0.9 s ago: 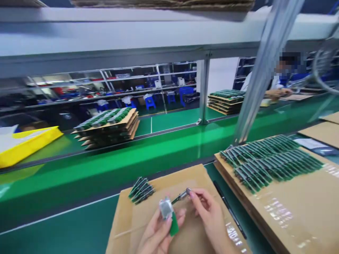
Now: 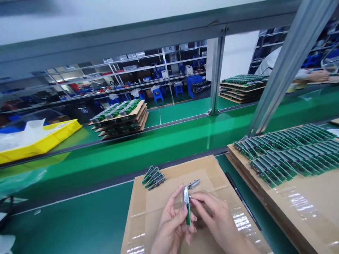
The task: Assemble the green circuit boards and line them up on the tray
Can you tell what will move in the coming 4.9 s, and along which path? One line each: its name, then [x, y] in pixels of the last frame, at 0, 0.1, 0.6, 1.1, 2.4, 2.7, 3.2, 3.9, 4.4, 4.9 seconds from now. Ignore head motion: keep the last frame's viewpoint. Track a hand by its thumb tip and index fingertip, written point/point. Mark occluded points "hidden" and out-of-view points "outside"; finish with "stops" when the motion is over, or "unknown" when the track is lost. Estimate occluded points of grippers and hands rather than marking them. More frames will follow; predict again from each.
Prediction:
silver coin cell battery: [190, 198] hidden hidden hidden [212, 175] [203, 182] [190, 199] [192, 194] [187, 203] hidden
green circuit board with display: [187, 205] [188, 205] [188, 207] [189, 208] [190, 181] stops
green circuit board with display: [157, 183] [157, 183] [157, 183] [157, 183] [161, 180] [166, 190] [180, 202] [180, 204] [182, 208] [184, 211]
left hand: [188, 206]/[177, 185] [191, 205]/[177, 185] [193, 207]/[180, 187] [195, 208]/[181, 188] [160, 182]/[161, 179] [165, 187]/[162, 180] [189, 207]/[191, 192] [179, 200]/[182, 189] [182, 205]/[181, 186] [193, 206]/[177, 191]
right hand: [194, 202]/[187, 202] [193, 200]/[188, 202] [193, 203]/[182, 201] [192, 199]/[184, 203] [214, 175]/[210, 176] [205, 182]/[201, 183] [194, 199]/[189, 201] [195, 199]/[191, 197] [192, 210]/[186, 208] [191, 206]/[180, 205]

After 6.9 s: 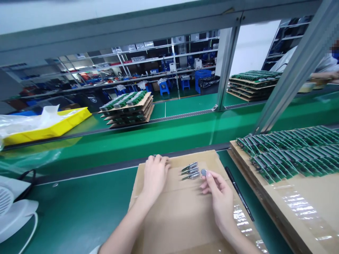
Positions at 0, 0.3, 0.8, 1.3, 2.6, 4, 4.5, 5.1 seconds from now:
silver coin cell battery: [203, 172] [203, 173] [200, 175] [185, 189] hidden [201, 173] stops
green circuit board with display: [158, 167] [160, 166] [165, 188] [178, 194] [180, 196] [192, 160] [189, 162] [187, 164]
left hand: [169, 163]/[170, 161] [160, 168]/[161, 166] [165, 184]/[170, 177] [180, 191]/[182, 177] [186, 196]/[178, 179] [196, 163]/[199, 159] [190, 159]/[192, 154] [157, 167]/[160, 162]
right hand: [207, 173]/[204, 174] [206, 174]/[203, 175] [203, 175]/[200, 177] [190, 194]/[185, 191] [188, 191]/[179, 187] [206, 173]/[201, 174] [205, 172]/[201, 174] [203, 174]/[200, 176]

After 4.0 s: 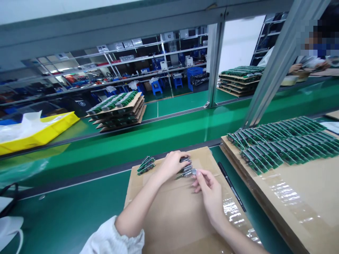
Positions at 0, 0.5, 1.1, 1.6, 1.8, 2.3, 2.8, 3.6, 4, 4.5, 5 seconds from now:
silver coin cell battery: [194, 171] [194, 172] [193, 174] [176, 196] [178, 193] [183, 182] [176, 191] hidden hidden hidden [199, 171]
green circuit board with display: [147, 169] [147, 169] [149, 167] [172, 199] [173, 194] [175, 200] [171, 196] [175, 199] [175, 199] [176, 196] [181, 157]
left hand: [189, 161]/[192, 158] [183, 158]/[185, 153] [150, 169]/[153, 164] [173, 190]/[175, 188] [179, 196]/[180, 186] [175, 195]/[182, 189] [171, 198]/[173, 199] [180, 199]/[172, 180] [181, 200]/[170, 182] [177, 198]/[172, 181] [176, 157]/[182, 157]
right hand: [198, 171]/[194, 173] [197, 171]/[194, 173] [195, 172]/[193, 174] [180, 193]/[177, 201] [182, 189]/[178, 197] [185, 181]/[181, 187] [180, 197]/[176, 198] [182, 192]/[176, 195] [179, 193]/[172, 196] [178, 193]/[175, 196] [202, 173]/[200, 172]

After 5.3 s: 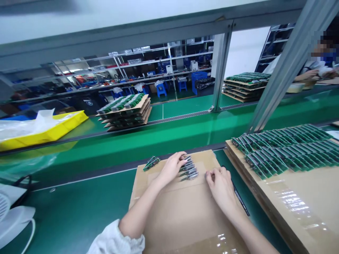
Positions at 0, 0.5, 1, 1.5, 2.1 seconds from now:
bunch of green circuit boards: hidden [188, 173] [191, 187] [191, 185] [191, 189]
left hand: [185, 159]/[189, 156] [185, 165]/[191, 159] [183, 180]/[184, 173] [194, 204]/[188, 171] [194, 202]/[185, 170]
right hand: [210, 172]/[208, 178] [211, 171]/[211, 174] [197, 181]/[197, 180] [193, 182]/[190, 169] [193, 181]/[194, 167]

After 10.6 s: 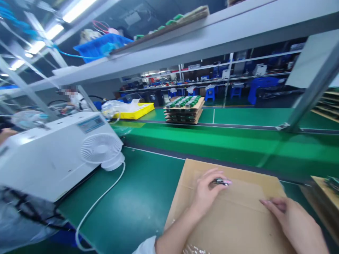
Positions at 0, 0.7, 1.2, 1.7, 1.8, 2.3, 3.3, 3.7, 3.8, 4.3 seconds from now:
silver coin cell battery: [271, 190] [271, 190] [248, 190] [241, 191] [242, 191] hidden hidden [245, 190] [254, 189] [255, 188]
green circuit board with display: [219, 182] [237, 193] [231, 190] [233, 194] [234, 194] [235, 194] [235, 193] [233, 190] [230, 193] [229, 197]
green circuit board with display: [218, 181] [212, 175] [212, 175] [212, 175] [212, 175] [212, 175] [212, 175] [212, 175] [212, 175] [215, 175]
left hand: [229, 186]/[227, 181] [239, 193]/[244, 188] [235, 190]/[236, 182] [239, 194]/[233, 180] [240, 195]/[234, 180] [243, 195]/[227, 176] [244, 196]/[231, 177] [237, 195]/[230, 178] [236, 198]/[236, 188] [217, 179]/[217, 171]
right hand: [264, 200]/[271, 207] [258, 192]/[254, 193] [248, 191]/[252, 198] [243, 196]/[241, 197] [243, 196]/[242, 198] [244, 194]/[237, 191] [243, 195]/[233, 189] [249, 190]/[243, 189] [258, 190]/[252, 189] [260, 190]/[254, 188]

